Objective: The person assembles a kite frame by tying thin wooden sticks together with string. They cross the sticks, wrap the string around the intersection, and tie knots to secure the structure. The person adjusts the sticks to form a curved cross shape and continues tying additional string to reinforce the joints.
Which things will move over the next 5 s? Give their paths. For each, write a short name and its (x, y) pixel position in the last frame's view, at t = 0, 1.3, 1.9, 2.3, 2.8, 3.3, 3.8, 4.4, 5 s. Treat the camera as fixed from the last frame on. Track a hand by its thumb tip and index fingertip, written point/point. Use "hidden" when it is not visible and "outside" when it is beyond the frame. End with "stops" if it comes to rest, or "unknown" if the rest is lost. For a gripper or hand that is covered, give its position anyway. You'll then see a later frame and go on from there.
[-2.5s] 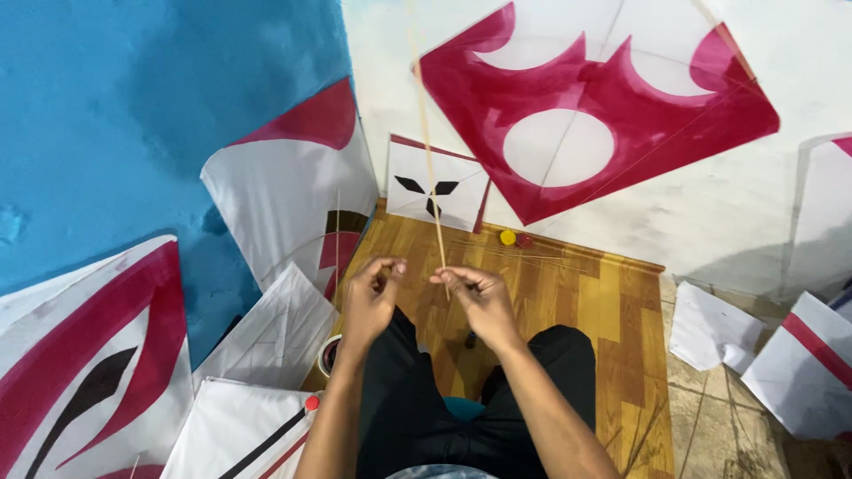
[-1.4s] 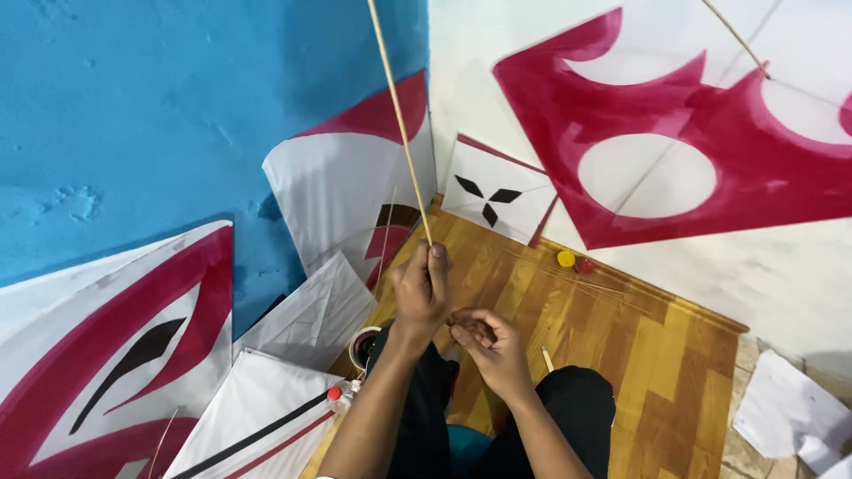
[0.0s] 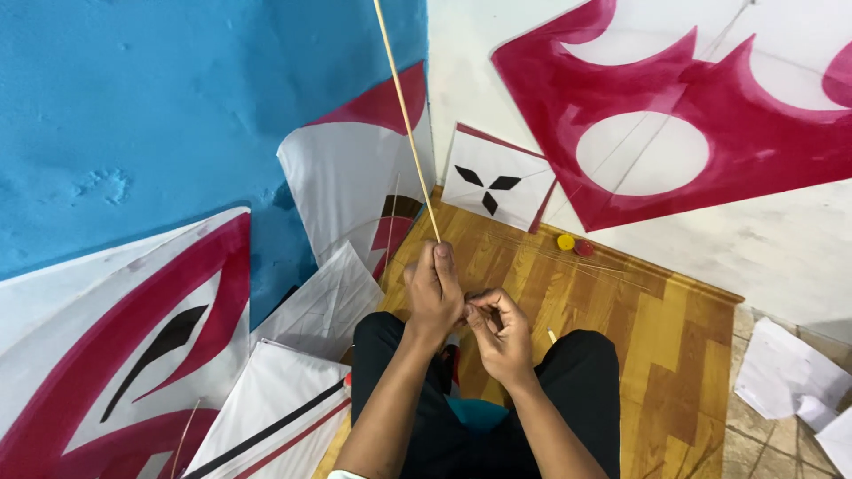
crossed wooden stick kite frame: (403, 113) (421, 105) (420, 123) (431, 120) (473, 124) (570, 123) (584, 125) (469, 121) (456, 121)
left hand: (433, 246)/(450, 268) (453, 253)/(474, 277) (451, 251)/(475, 273) (463, 242)/(488, 262) (508, 240)/(520, 262) (521, 251)/(548, 247) (487, 298)/(485, 318) (496, 244)/(508, 275) (492, 242)/(513, 282)
right hand: (467, 305)/(466, 307) (484, 300)/(487, 304) (493, 300)/(492, 302) (514, 302)/(511, 300) (530, 296)/(528, 292) (520, 289)/(518, 285) (550, 284)/(546, 284) (513, 305)/(510, 294) (521, 306)/(514, 313)

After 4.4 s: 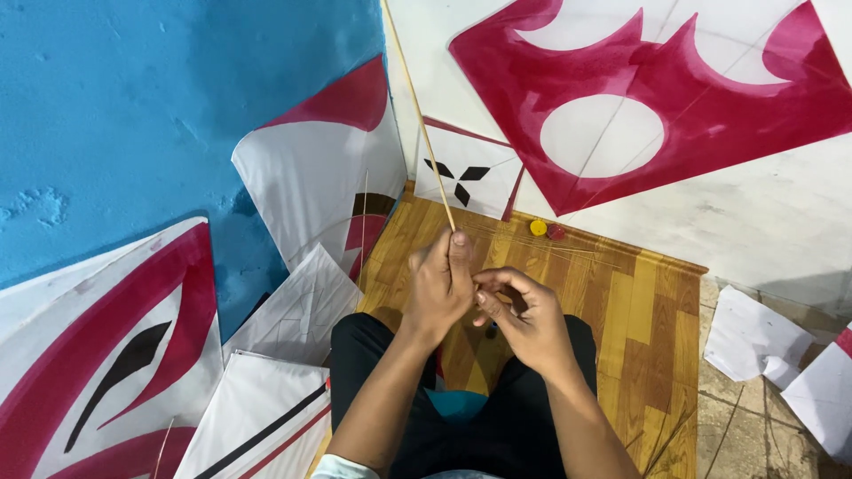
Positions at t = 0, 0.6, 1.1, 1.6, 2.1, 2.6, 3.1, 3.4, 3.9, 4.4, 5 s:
crossed wooden stick kite frame: (418, 113) (404, 114) (401, 115) (405, 113) (397, 105) (341, 78) (255, 91) (238, 91) (213, 96) (190, 142) (230, 195)
left hand: (453, 236)/(469, 265) (448, 234)/(472, 271) (445, 236)/(472, 275) (458, 243)/(470, 271) (461, 253)/(477, 274) (368, 125)/(382, 93) (212, 41)/(217, 4) (173, 31)/outside (111, 6)/outside outside (180, 173)/(215, 208)
right hand: (477, 294)/(473, 283) (485, 294)/(479, 302) (485, 292)/(474, 300) (487, 291)/(482, 300) (479, 300)/(473, 297) (490, 305)/(479, 309) (484, 310)/(470, 316) (484, 306)/(469, 314) (468, 321)/(455, 323) (481, 299)/(503, 252) (530, 282)/(518, 289)

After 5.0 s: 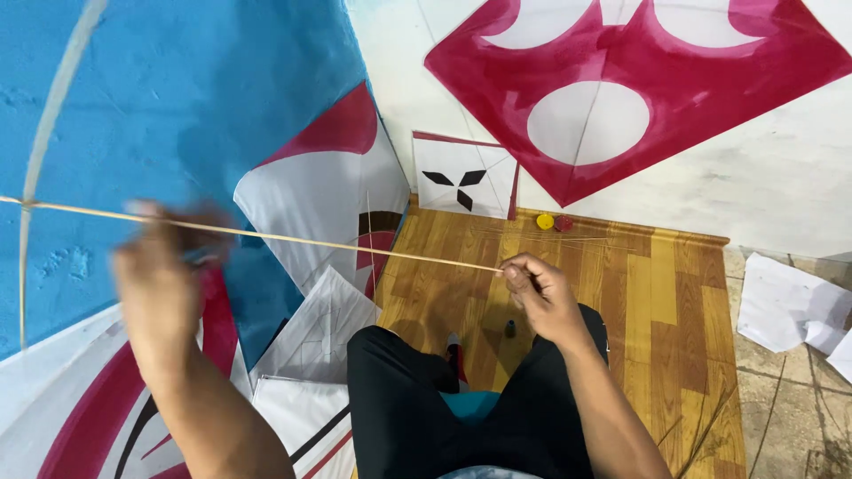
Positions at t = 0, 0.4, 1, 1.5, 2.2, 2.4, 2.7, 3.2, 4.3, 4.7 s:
crossed wooden stick kite frame: (220, 229) (235, 301) (274, 297) (256, 318) (241, 304) (232, 299) (226, 301) (218, 321) (213, 319) (211, 319)
left hand: (165, 215)/(204, 241) (485, 290)/(469, 270) (497, 287)/(513, 271) (497, 287)/(514, 282) (486, 295)/(497, 296) (491, 303)/(496, 301) (490, 303)/(497, 303) (484, 300)/(487, 300) (482, 308)/(488, 309) (481, 319)/(482, 320)
right hand: (508, 272)/(499, 281) (494, 282)/(489, 291) (500, 299)/(497, 304) (514, 286)/(504, 298) (516, 300)/(508, 300) (512, 296)/(504, 300) (508, 293)/(501, 299) (507, 306)/(495, 311) (503, 316)/(491, 323) (514, 311)/(500, 318)

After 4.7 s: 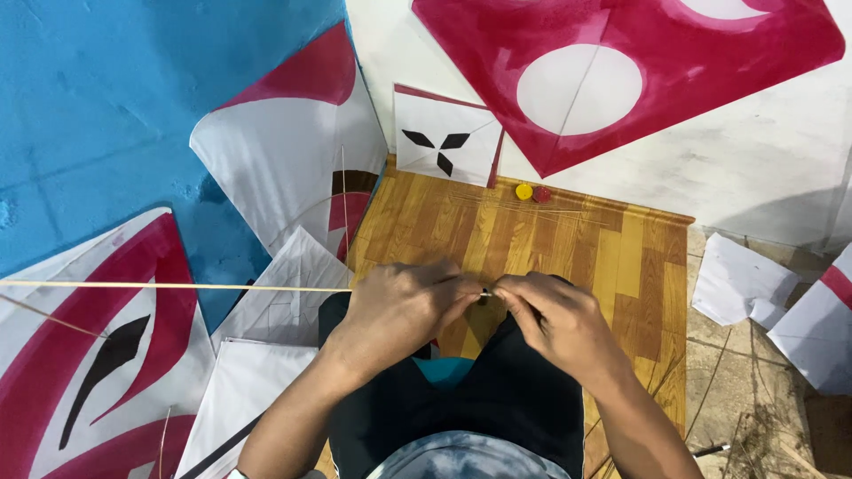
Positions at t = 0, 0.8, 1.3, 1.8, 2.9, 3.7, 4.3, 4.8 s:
crossed wooden stick kite frame: (160, 286) (162, 299) (159, 292) (161, 316) (162, 319) (161, 300) (157, 286) (161, 313)
left hand: (469, 294)/(470, 295) (473, 295)/(472, 298) (476, 315)/(471, 314) (469, 298)/(468, 300) (467, 306)/(461, 311) (463, 300)/(466, 305) (475, 311)/(465, 319) (468, 305)/(467, 302)
right hand: (503, 287)/(488, 293) (487, 301)/(478, 312) (501, 300)/(496, 296) (486, 305)/(480, 318) (494, 321)/(491, 315) (486, 319)/(479, 314) (496, 297)/(486, 305) (489, 318)/(482, 314)

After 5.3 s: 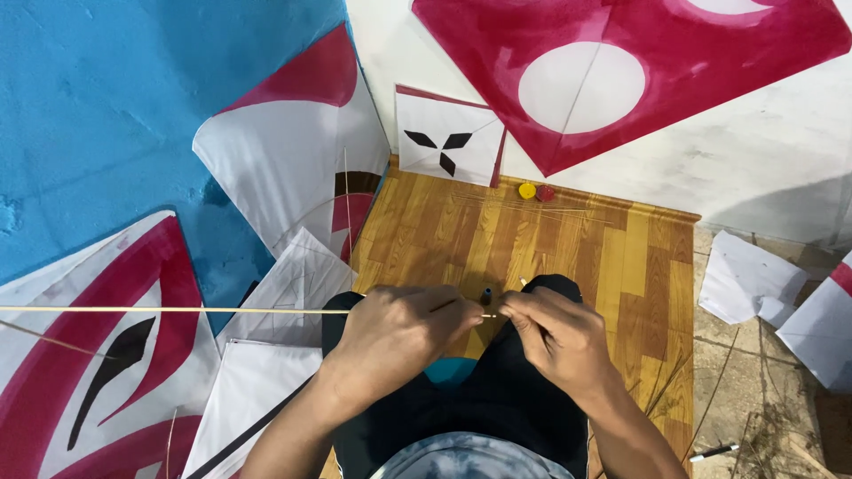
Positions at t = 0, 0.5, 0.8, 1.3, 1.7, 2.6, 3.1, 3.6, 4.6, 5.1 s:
crossed wooden stick kite frame: (160, 309) (161, 305) (158, 326) (158, 317) (157, 300) (170, 340) (155, 344) (292, 172) (181, 121) (194, 66)
left hand: (473, 317)/(469, 314) (476, 312)/(472, 303) (466, 310)/(465, 303) (465, 313)/(467, 305) (475, 308)/(473, 300) (481, 270)/(485, 267) (474, 254)/(479, 250) (24, 388)/(42, 366) (86, 69)/(116, 52) (186, 14)/(195, 0)
right hand: (508, 308)/(502, 304) (495, 306)/(485, 305) (495, 321)/(488, 315) (509, 310)/(505, 307) (500, 290)/(492, 295) (504, 280)/(502, 256) (511, 245)/(505, 241) (637, 181)/(639, 181) (447, 273)/(440, 269) (410, 296)/(408, 304)

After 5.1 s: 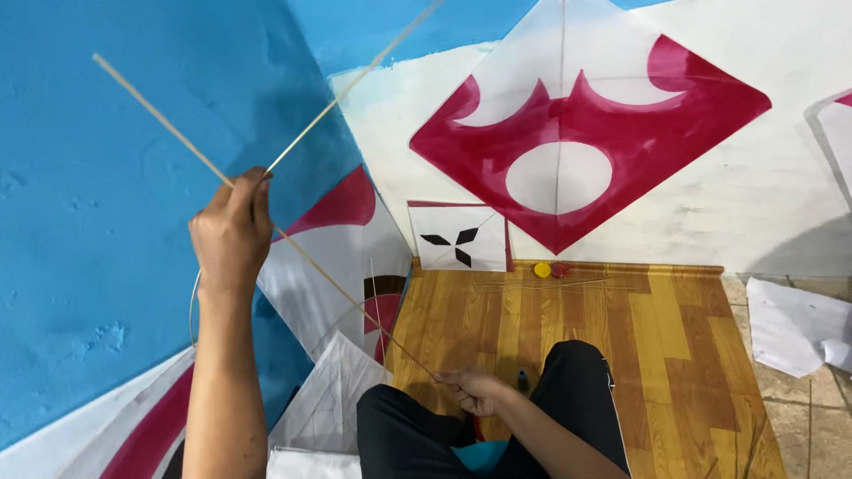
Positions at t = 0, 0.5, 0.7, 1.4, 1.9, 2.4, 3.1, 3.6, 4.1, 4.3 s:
crossed wooden stick kite frame: (260, 210) (245, 234) (239, 242) (238, 258) (269, 286) (271, 291) (274, 305) (255, 312) (250, 296) (252, 294)
left hand: (259, 181)/(264, 173) (242, 198)/(243, 193) (231, 202)/(230, 199) (223, 213)/(228, 210) (279, 264)/(283, 256) (292, 285)/(298, 278) (293, 292)/(272, 278) (418, 258)/(428, 235) (414, 251)/(427, 243) (419, 252)/(430, 245)
right hand: (436, 372)/(435, 381) (438, 385)/(434, 391) (431, 386)/(438, 402) (441, 389)/(441, 392) (482, 283)/(478, 278) (461, 219)/(444, 174) (454, 233)/(450, 232) (449, 243)/(447, 241) (486, 230)/(480, 230) (485, 234)/(482, 229)

